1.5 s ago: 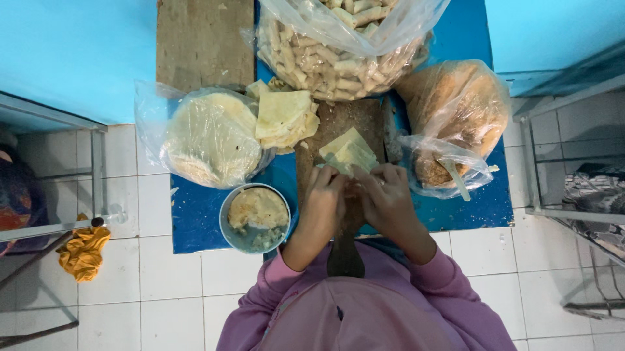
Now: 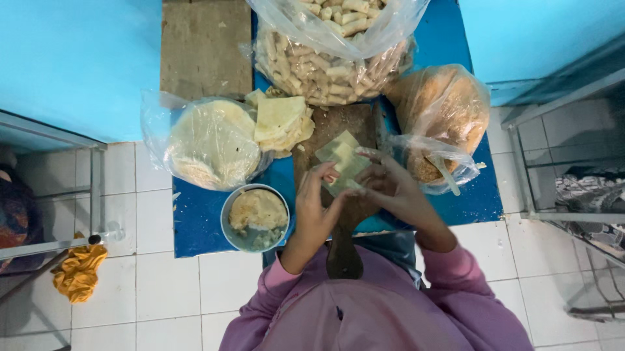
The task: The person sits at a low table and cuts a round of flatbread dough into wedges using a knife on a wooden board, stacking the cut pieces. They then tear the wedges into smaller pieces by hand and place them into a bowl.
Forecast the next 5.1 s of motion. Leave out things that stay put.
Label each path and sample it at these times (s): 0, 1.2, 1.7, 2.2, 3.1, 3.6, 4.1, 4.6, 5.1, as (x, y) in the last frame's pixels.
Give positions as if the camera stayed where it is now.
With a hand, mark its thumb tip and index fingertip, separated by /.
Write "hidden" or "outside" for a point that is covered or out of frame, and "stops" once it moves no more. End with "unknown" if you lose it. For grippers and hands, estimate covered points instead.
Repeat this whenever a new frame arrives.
pale plastic spoon: (444, 174) (451, 170) (453, 168) (377, 189) (459, 171) (447, 175) stops
thin dough wedge: (347, 173) (350, 176) (346, 184) (339, 195) (348, 192) (346, 196) stops
left hand: (347, 188)/(333, 164) (335, 181)/(327, 175) (327, 183)/(317, 167) (326, 199)/(315, 176) (335, 195)/(329, 186) (337, 201)/(336, 193) (336, 206)/(337, 190) (342, 215)/(339, 198) (332, 214)/(340, 200)
right hand: (360, 192)/(358, 151) (449, 171)/(460, 166) (469, 174)/(485, 166) (403, 194)/(412, 184) (470, 178)/(481, 173) (360, 196)/(367, 174) (346, 204)/(359, 183) (354, 210)/(353, 189) (354, 210)/(354, 176)

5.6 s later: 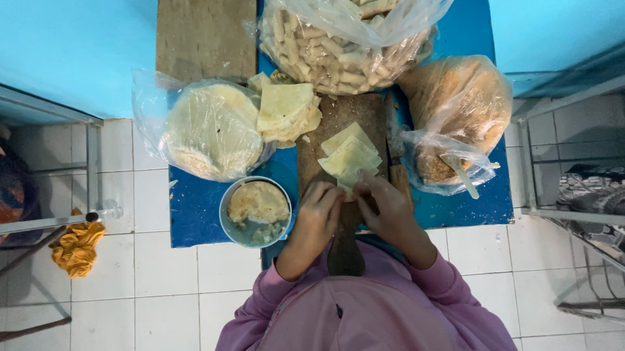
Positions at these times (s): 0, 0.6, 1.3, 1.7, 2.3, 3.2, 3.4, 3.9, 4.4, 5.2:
pale plastic spoon: (461, 175) (461, 175) (461, 175) (461, 175) (461, 175) (461, 175) (462, 175) (461, 170) (454, 184) (362, 187)
thin dough wedge: (348, 188) (348, 183) (346, 180) (341, 177) (352, 193) hidden hidden hidden hidden hidden
thin dough wedge: (351, 162) (351, 162) (351, 162) (351, 162) (351, 162) (351, 162) (355, 161) (346, 172) (344, 184) (345, 184)
left hand: (338, 202)/(342, 192) (333, 211)/(346, 190) (338, 197)/(342, 188) (333, 183)/(336, 173) (363, 202)/(340, 165) (334, 172)/(326, 166) (344, 170)/(337, 169) (336, 182)/(329, 179) (326, 189)/(318, 175) (330, 186)/(324, 178)
right hand: (358, 198)/(361, 172) (355, 198)/(356, 169) (356, 191)/(352, 170) (352, 188)/(348, 166) (364, 200)/(365, 162) (463, 172)/(482, 159) (454, 179)/(475, 164) (468, 170)/(478, 159) (472, 187)/(495, 170) (377, 200)/(389, 195)

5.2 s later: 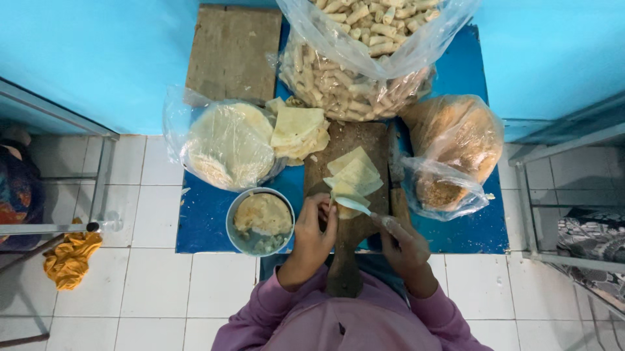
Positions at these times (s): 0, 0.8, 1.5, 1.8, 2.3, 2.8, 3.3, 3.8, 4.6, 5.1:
pale plastic spoon: (364, 210) (458, 201) stops
thin dough wedge: (348, 206) (353, 205) (347, 201) (347, 202) (345, 199) (344, 199) (344, 199) (344, 197) (341, 185) (353, 205)
left hand: (333, 208)/(328, 199) (337, 215)/(341, 201) (339, 216)/(341, 198) (339, 217)/(342, 203) (337, 215)/(341, 206) (335, 214)/(341, 205) (338, 213)/(342, 203) (336, 205)/(340, 198) (333, 196)/(334, 177) (356, 216)/(343, 176)
right hand: (377, 224)/(389, 219) (375, 214)/(384, 198) (349, 211)/(363, 193) (359, 220)/(356, 199) (353, 219)/(353, 198) (354, 210)/(352, 191) (352, 208)/(356, 181) (352, 208)/(351, 185) (352, 196)/(350, 175) (360, 212)/(368, 175)

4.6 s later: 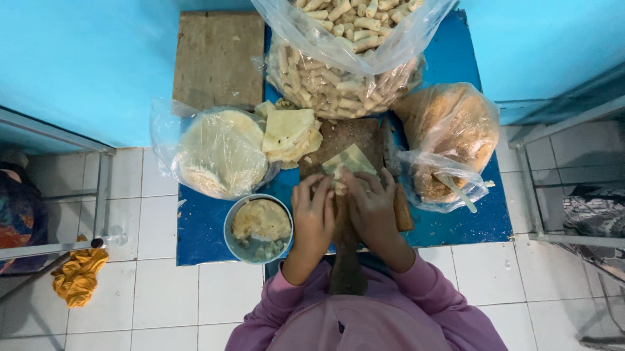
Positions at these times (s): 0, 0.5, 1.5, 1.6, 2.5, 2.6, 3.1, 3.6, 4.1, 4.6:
pale plastic spoon: (458, 191) (458, 191) (453, 186) (455, 188) (467, 191) (453, 196) (364, 204) (460, 190) stops
thin dough wedge: (339, 183) (352, 203) hidden hidden hidden hidden hidden hidden hidden hidden
thin dough wedge: (353, 168) (353, 168) (356, 173) (356, 175) (343, 203) (343, 204) (343, 205) (345, 205) (346, 203) (342, 199)
left hand: (331, 195)/(331, 176) (356, 214)/(339, 175) (352, 181)/(345, 180) (356, 184)/(347, 182) (328, 212)/(316, 189) (330, 212)/(317, 190) (329, 212)/(320, 192) (333, 210)/(325, 193) (336, 217)/(338, 206) (337, 224)/(343, 206)
right hand: (351, 193)/(346, 173) (359, 209)/(365, 171) (451, 192)/(472, 184) (455, 189)/(474, 182) (478, 190)/(504, 182) (464, 195)/(490, 185) (383, 212)/(396, 205) (468, 198)/(492, 198) (365, 211)/(373, 190) (353, 212)/(365, 187)

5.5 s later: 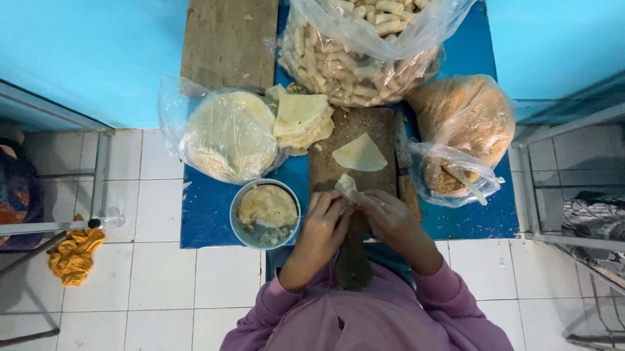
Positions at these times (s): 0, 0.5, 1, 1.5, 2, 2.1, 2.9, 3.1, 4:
thin dough wedge: (347, 187) (348, 186) (347, 186) (347, 185) (346, 182) (346, 181) (343, 182) (339, 177) (407, 150)
left hand: (345, 217)/(347, 201) (340, 208)/(346, 195) (340, 204)/(344, 194) (339, 208)/(345, 195) (337, 200)/(344, 190) (338, 198)/(345, 189) (337, 191)/(338, 179) (336, 184)/(336, 169) (353, 171)/(332, 136)
right hand: (364, 209)/(355, 192) (360, 200)/(358, 185) (362, 202)/(353, 184) (357, 201)/(352, 181) (361, 193)/(350, 170) (362, 196)/(348, 175) (359, 196)/(347, 172) (351, 188)/(342, 162) (435, 154)/(425, 126)

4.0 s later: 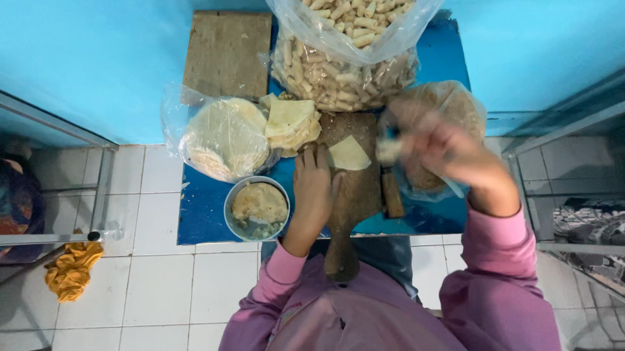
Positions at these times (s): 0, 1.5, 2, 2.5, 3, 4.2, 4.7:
pale plastic spoon: (450, 183) (449, 179) (456, 188) (361, 199) (452, 182) (436, 184) (436, 184)
thin dough wedge: (349, 155) (360, 182) (344, 191) (342, 193) (346, 192) (339, 187) (338, 188)
left hand: (343, 175)/(322, 143) (348, 175)/(344, 163) (328, 203)/(320, 179) (326, 199)/(319, 181) (339, 202)/(334, 195) (335, 212)/(338, 197) (336, 213)/(339, 200)
right hand: (412, 153)/(403, 129) (453, 179)/(468, 169) (472, 190)/(492, 180) (380, 210)/(387, 203) (460, 195)/(476, 189) (345, 214)/(354, 190) (351, 210)/(352, 194)

